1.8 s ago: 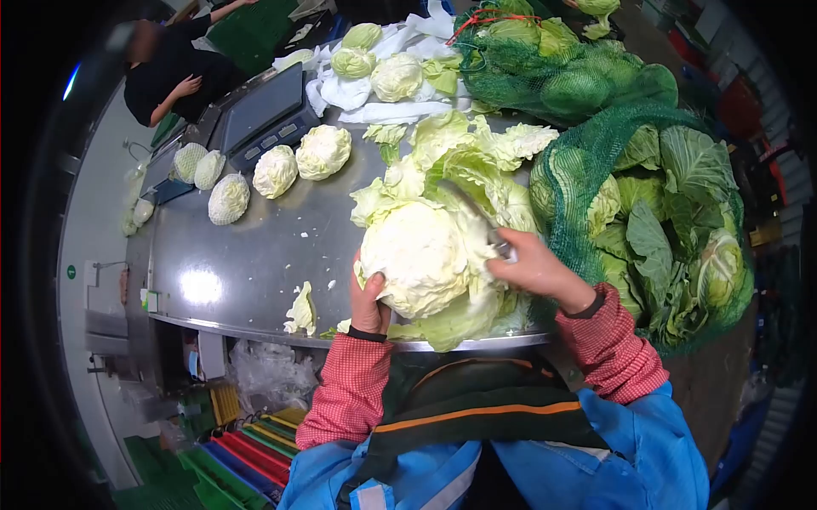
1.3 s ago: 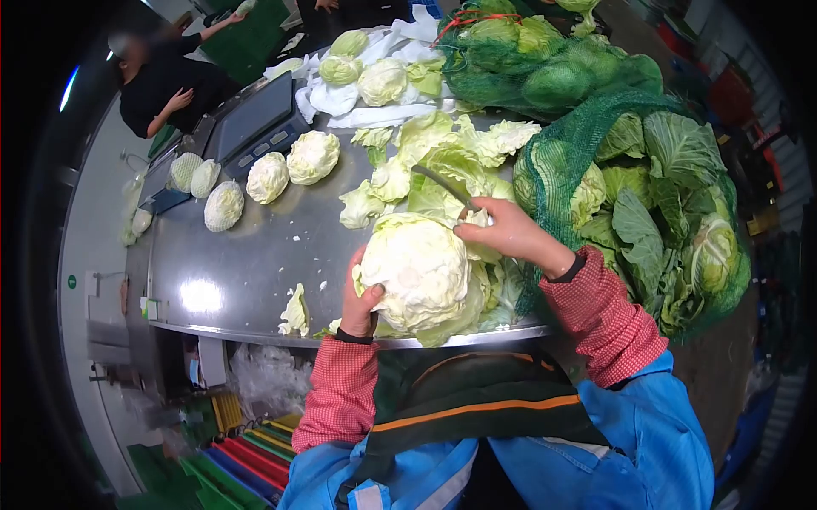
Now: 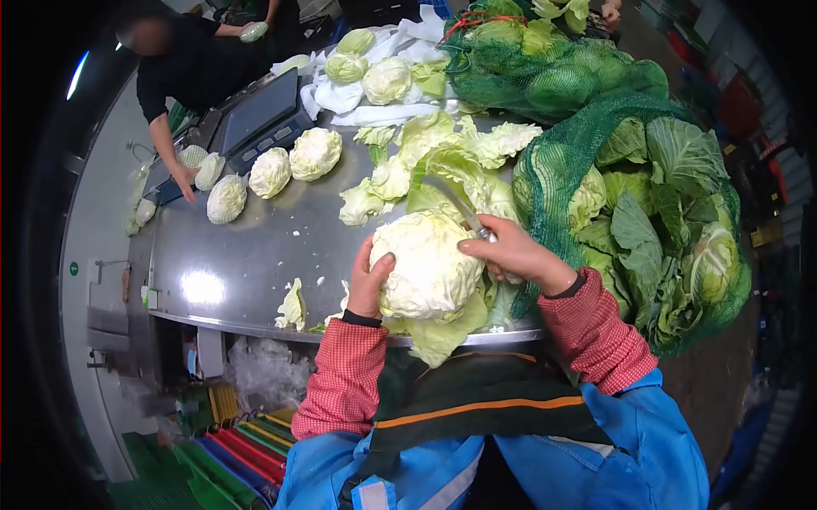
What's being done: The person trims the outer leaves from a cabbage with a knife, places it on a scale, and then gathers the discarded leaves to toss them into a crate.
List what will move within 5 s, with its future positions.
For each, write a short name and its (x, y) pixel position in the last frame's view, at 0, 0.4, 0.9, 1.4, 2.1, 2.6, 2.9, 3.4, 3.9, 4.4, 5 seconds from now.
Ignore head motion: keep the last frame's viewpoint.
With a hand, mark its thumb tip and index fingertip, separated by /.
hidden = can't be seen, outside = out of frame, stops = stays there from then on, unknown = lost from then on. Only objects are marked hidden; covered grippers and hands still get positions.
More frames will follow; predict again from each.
pale trimmed cabbage: (426, 265) (409, 257) (394, 236) (357, 213) (302, 166) (286, 144) (261, 113) stops
curved knife: (465, 212) (491, 197) (423, 198) (388, 165) (318, 117) (350, 127) (372, 166) (397, 164) (482, 188) (572, 223) (731, 170)
left hand: (391, 254)/(386, 229) (360, 247)/(391, 228) (365, 234)/(362, 224) (312, 225)/(353, 213) (274, 176)/(298, 158) (255, 157)/(269, 145) (244, 112)/(238, 126) (304, 161)/(296, 156) (399, 186)/(391, 166) (505, 151)/(512, 144) (670, 123)/(651, 113)
right hand: (464, 247)/(464, 240) (492, 234)/(489, 227) (429, 240)/(433, 206) (377, 196)/(384, 184) (311, 158)/(316, 155) (340, 156)/(347, 156) (363, 196)/(368, 197) (390, 199)/(395, 186) (460, 281)/(483, 262) (553, 257)/(554, 258) (728, 177)/(712, 199)

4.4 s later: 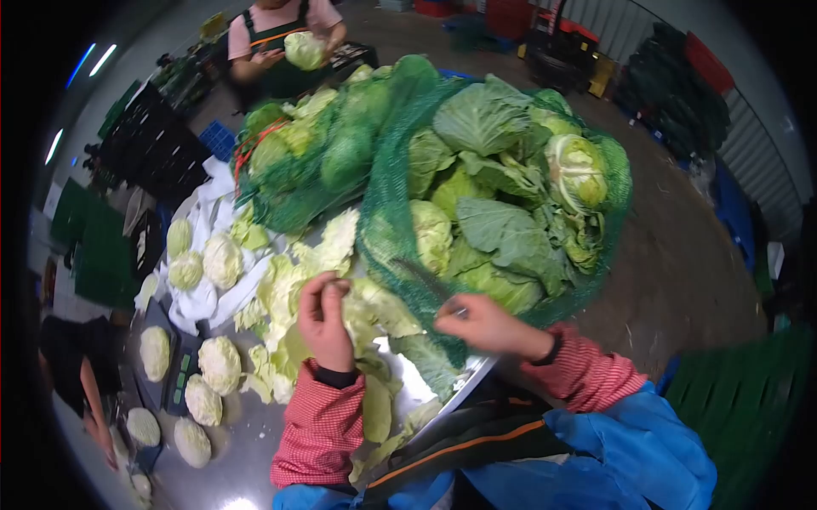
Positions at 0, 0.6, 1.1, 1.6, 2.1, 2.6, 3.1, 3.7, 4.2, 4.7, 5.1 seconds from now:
curved knife: (430, 283) (529, 88) (535, 116) (310, 333) (294, 296) (325, 334) hidden hidden hidden hidden hidden
cabbage with green outer leaves: (483, 120) (488, 117) (485, 152) (332, 368) (310, 378) (305, 362) (296, 342) (302, 334) (303, 326) (301, 335) (305, 339)
left hand: (332, 288)/(332, 276) (448, 107)/(428, 111) (465, 156)/(428, 141) (313, 407)/(326, 377) (328, 391)/(271, 365) (300, 363)/(254, 356) (308, 339)/(264, 323) (286, 314)/(261, 305) (281, 309)/(259, 302) (279, 316)/(256, 307) (286, 330)/(261, 314)
right hand: (438, 324)/(441, 319) (531, 98)/(532, 127) (525, 143)/(526, 128) (334, 368)/(322, 317) (306, 332)/(303, 317) (357, 356)/(353, 349) (352, 330)/(343, 321) (348, 326)/(342, 317) (349, 321)/(342, 310) (348, 325)/(343, 316) (353, 330)/(345, 321)

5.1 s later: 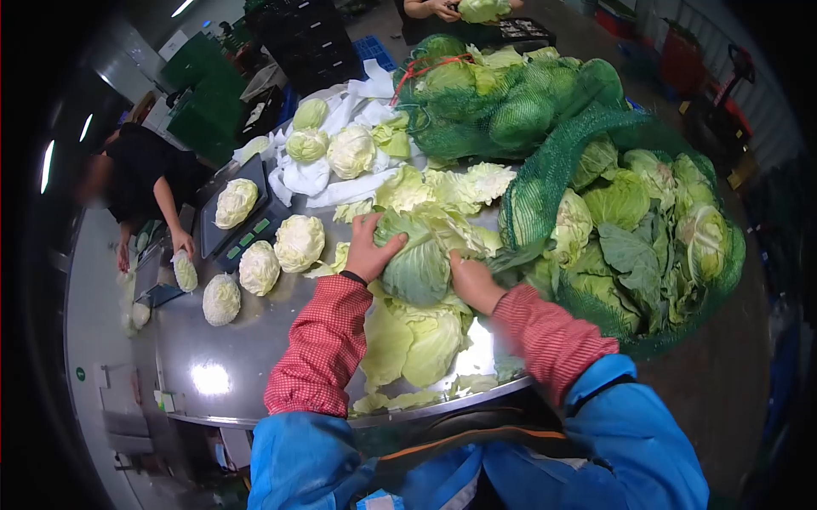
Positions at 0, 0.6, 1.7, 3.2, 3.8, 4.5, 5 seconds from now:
curved knife: hidden (451, 287) (419, 228) (430, 255) (419, 283) (445, 237) (443, 220)
cabbage with green outer leaves: (414, 258) (387, 279) (388, 326) (403, 340) (390, 309) (405, 307) (418, 333)
left hand: (403, 239)/(382, 214) (360, 287)/(342, 260) (347, 317)/(353, 309) (370, 337)/(364, 323) (357, 335)/(344, 324) (396, 317)/(359, 302) (411, 381)/(366, 347)
right hand: (459, 274)/(456, 261) (472, 323)/(479, 306) (430, 253)/(440, 250) (455, 272)/(454, 268) (426, 306)/(439, 291) (452, 268)/(462, 263) (452, 248)/(461, 237)

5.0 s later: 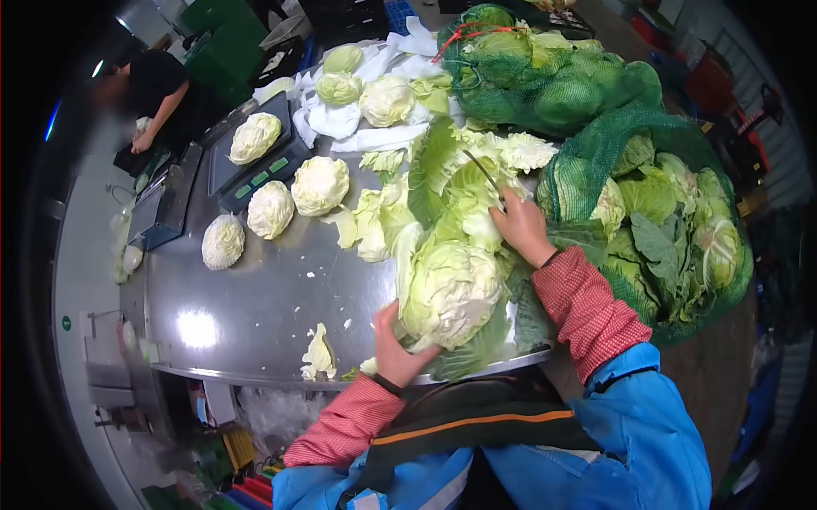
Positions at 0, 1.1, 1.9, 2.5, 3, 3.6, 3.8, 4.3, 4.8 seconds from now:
curved knife: (489, 178) (492, 286) (490, 228) (488, 188) (502, 275) (504, 271) (501, 264) (493, 248) (485, 233)
cabbage with green outer leaves: (451, 291) (457, 284) (466, 278) (444, 288) (467, 279) (470, 275) (468, 276) (462, 280) (459, 283)
left hand: (436, 342)/(393, 301) (435, 258)/(415, 254) (441, 256)/(412, 252) (393, 273)/(406, 263) (452, 275)/(416, 275) (455, 275)/(415, 262) unknown
right hand: (494, 209)/(504, 200) (522, 308)/(530, 311) (539, 263)/(543, 263) (501, 213)/(511, 209) (523, 302)/(533, 304) (527, 301)/(529, 305) (535, 298)/(539, 302) (496, 269)/(504, 245) (497, 244)/(503, 233)

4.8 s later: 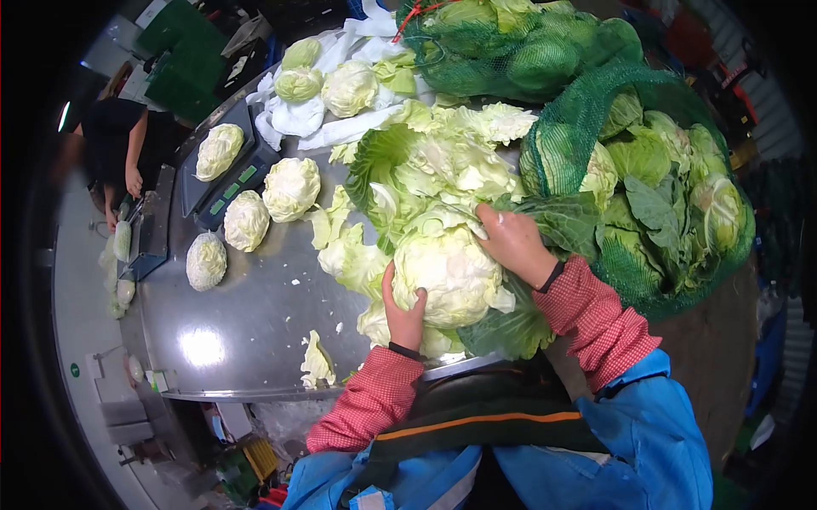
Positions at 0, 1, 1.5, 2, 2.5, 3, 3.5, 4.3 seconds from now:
curved knife: (467, 217) hidden hidden (450, 264) (423, 254) (430, 261) (405, 226) (439, 193)
cabbage with green outer leaves: (446, 274) (413, 306) (415, 331) (411, 309) (404, 285) (395, 280) (400, 288) (403, 276)
left hand: (424, 289)/(393, 263) (401, 276)/(389, 250) (402, 360)/(377, 304) (408, 332)/(355, 293) (367, 262)/(363, 257) (357, 261)/(363, 256) (373, 290)/(353, 270) (350, 303)/(344, 261)
right hand: (482, 227)/(487, 214) (438, 306)/(446, 268) (476, 256)/(483, 245) (466, 284)/(476, 277) (458, 267)/(467, 265) (459, 273)/(468, 274) (419, 241)/(420, 222) (454, 229)/(445, 225)

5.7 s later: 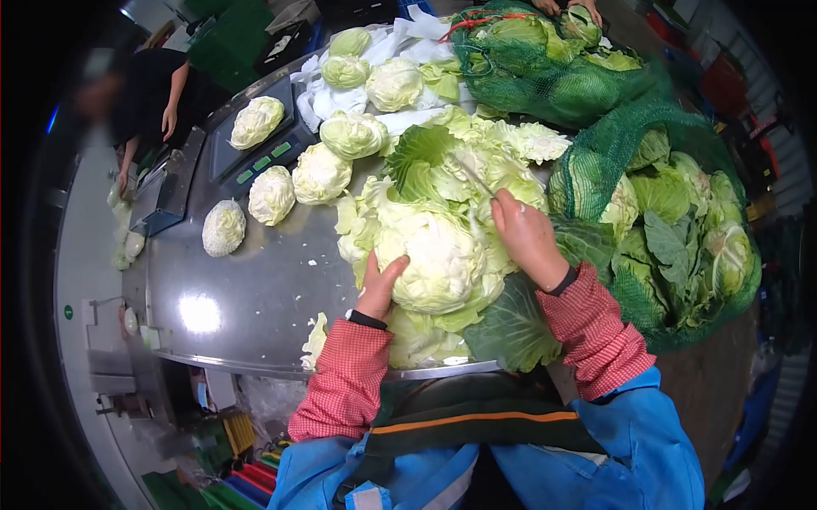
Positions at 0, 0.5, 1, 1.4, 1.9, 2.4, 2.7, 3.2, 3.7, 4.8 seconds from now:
curved knife: (476, 180) (461, 211) (457, 192) (454, 178) (488, 230) (487, 246) (503, 246) (514, 217) (523, 189) (502, 274)
cabbage with green outer leaves: (433, 258) (427, 253) (432, 266) (429, 283) (450, 265) (456, 260) (459, 261) (459, 277) (457, 291) (476, 284)
left hand: (402, 256)/(391, 238) (398, 250)/(393, 234) (416, 273)/(384, 244) (411, 301)/(388, 270) (441, 278)/(397, 245) (450, 261)/(405, 245) (446, 258)/(407, 242) (450, 303)/(408, 270) (455, 301)/(429, 251) (474, 277)/(430, 259)
right hand: (494, 209)/(502, 214) (475, 228)/(483, 228) (443, 206)/(443, 199) (462, 199)/(470, 189) (498, 256)/(502, 256) (517, 274)/(518, 275) (510, 275)/(517, 272) (497, 212)/(504, 200) (509, 225)/(531, 214) (526, 298)/(532, 299)

